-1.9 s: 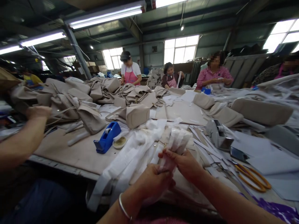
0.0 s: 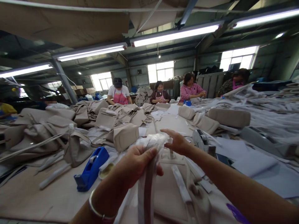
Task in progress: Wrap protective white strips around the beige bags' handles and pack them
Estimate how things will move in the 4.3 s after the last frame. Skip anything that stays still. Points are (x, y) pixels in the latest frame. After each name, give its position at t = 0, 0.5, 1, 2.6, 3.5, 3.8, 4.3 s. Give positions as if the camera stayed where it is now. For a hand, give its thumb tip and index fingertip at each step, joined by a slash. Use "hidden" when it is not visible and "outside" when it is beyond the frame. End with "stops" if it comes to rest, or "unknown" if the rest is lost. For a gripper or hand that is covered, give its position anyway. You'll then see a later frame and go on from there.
beige handbag with wrapped handles: (167, 192) (166, 179) (168, 176) (167, 156) (166, 160) (166, 149) (169, 171)
left hand: (158, 149)/(158, 161) (149, 155)/(149, 163) (150, 170)/(150, 173) (155, 175)/(154, 184) (149, 175)/(146, 161) (149, 150)/(145, 147) (149, 162)/(148, 162)
right hand: (165, 144)/(162, 134) (178, 155)/(175, 149) (189, 169)/(191, 162) (176, 172)/(173, 178) (190, 173)/(182, 154) (181, 146)/(184, 139) (191, 168)/(191, 176)

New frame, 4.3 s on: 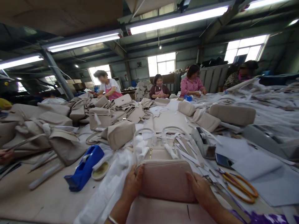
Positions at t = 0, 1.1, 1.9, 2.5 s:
left hand: (142, 165)/(142, 164) (164, 173)/(160, 173) (148, 169)/(146, 173) (151, 175)/(151, 164)
right hand: (187, 171)/(187, 179) (177, 181)/(176, 171) (165, 175)/(171, 176) (169, 175)/(167, 166)

